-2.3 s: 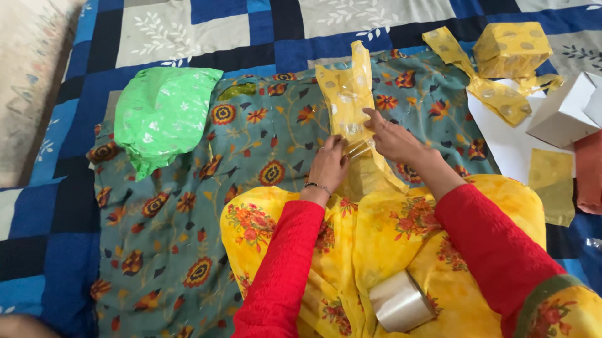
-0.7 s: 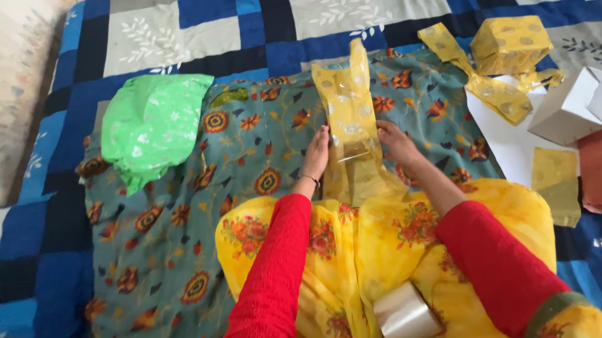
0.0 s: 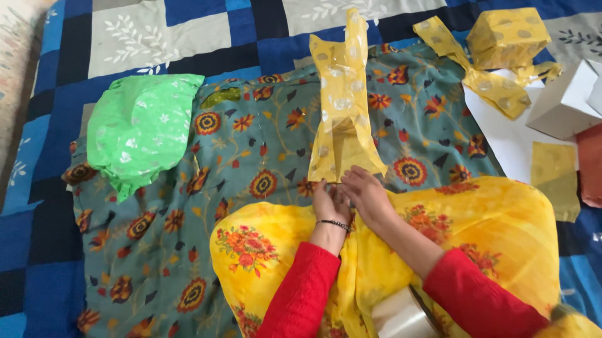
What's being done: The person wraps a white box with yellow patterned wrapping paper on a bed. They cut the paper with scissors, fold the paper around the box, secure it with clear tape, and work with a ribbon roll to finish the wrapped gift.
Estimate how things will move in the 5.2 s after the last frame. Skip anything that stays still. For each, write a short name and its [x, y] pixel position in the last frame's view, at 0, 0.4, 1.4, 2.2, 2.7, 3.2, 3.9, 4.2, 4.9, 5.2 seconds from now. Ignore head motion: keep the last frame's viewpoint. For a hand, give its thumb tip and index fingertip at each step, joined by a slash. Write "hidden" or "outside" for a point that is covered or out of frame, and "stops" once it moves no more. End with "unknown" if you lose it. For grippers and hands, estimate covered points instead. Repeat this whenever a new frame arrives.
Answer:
strip of clear tape: [344, 134] [344, 134] [344, 134] [341, 136] [341, 131] [339, 137] [340, 138] [340, 141] [337, 127] [336, 121]
left hand: [322, 175]/[330, 175] [326, 174]/[330, 177] [320, 172]/[325, 170] [316, 153]/[327, 147] [322, 153]/[332, 148] [324, 153]/[332, 147] [328, 146]/[334, 143] [330, 146]/[338, 144] [334, 147]/[344, 118] [330, 117]/[334, 111]
right hand: [357, 180]/[354, 170] [350, 151]/[350, 149] [356, 147]/[352, 139] [357, 147]/[357, 139] [352, 135]/[354, 132] [357, 134]/[353, 141] [359, 145]/[358, 142] [357, 141]/[354, 141] [354, 131]/[350, 133] [359, 132]/[353, 129]

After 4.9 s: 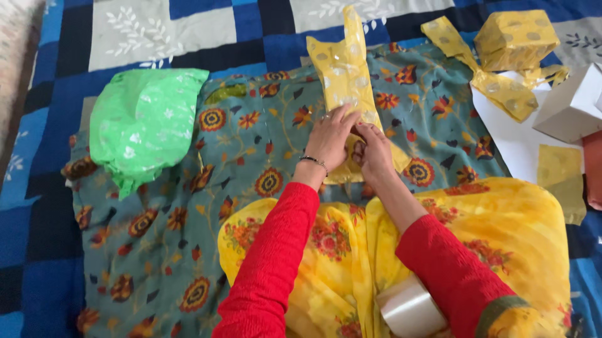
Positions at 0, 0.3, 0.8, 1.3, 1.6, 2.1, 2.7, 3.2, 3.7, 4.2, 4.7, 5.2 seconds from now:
box partly wrapped in yellow dotted paper: [348, 99] [348, 95] [351, 92] [349, 97] [350, 96] [353, 100] [364, 105] [363, 115] [360, 113] stops
strip of clear tape: [350, 122] [350, 117] [347, 116] [348, 122] [351, 127] [364, 142] [382, 156] [375, 162] stops
left hand: [343, 140]/[354, 111] [339, 110]/[342, 104] [339, 105]/[345, 103] [344, 132]/[346, 104] [345, 119]/[346, 115] [353, 122]/[354, 122] [365, 154]/[371, 132] [358, 171]/[363, 128] [335, 143]/[349, 113] [344, 133]/[348, 113] [353, 135]/[358, 119] [341, 120]/[325, 105]
right hand: [363, 124]/[359, 126] [368, 125]/[362, 122] [357, 120]/[352, 124] [356, 125]/[356, 127] [358, 130]/[359, 132] [378, 151]/[378, 153] [401, 171]/[397, 170] [388, 179]/[386, 181] [389, 180]/[388, 182] [386, 192]/[383, 196] [388, 198]/[383, 190] [389, 195]/[380, 189]

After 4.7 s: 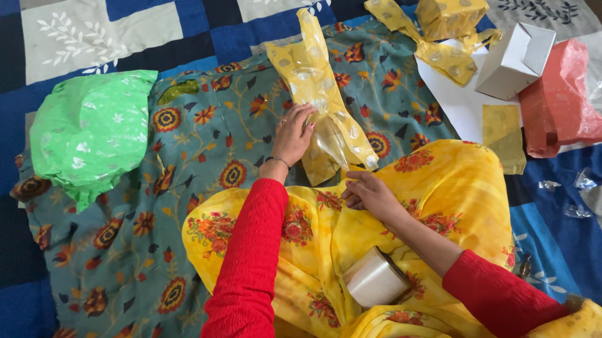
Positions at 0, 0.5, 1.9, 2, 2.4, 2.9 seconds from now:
strip of clear tape: [329, 145] [330, 146] [327, 135] [327, 136] [325, 127] [325, 127]
left hand: [312, 125]/[315, 109] [300, 113]/[283, 100] [310, 115]/[322, 106] [309, 116]/[322, 104] [295, 119]/[291, 107] [280, 115]/[284, 117]
right hand: [351, 182]/[347, 175] [351, 179]/[344, 175] [359, 182]/[349, 180] [363, 179]/[353, 180] [361, 171]/[352, 169] [364, 101]/[356, 107]

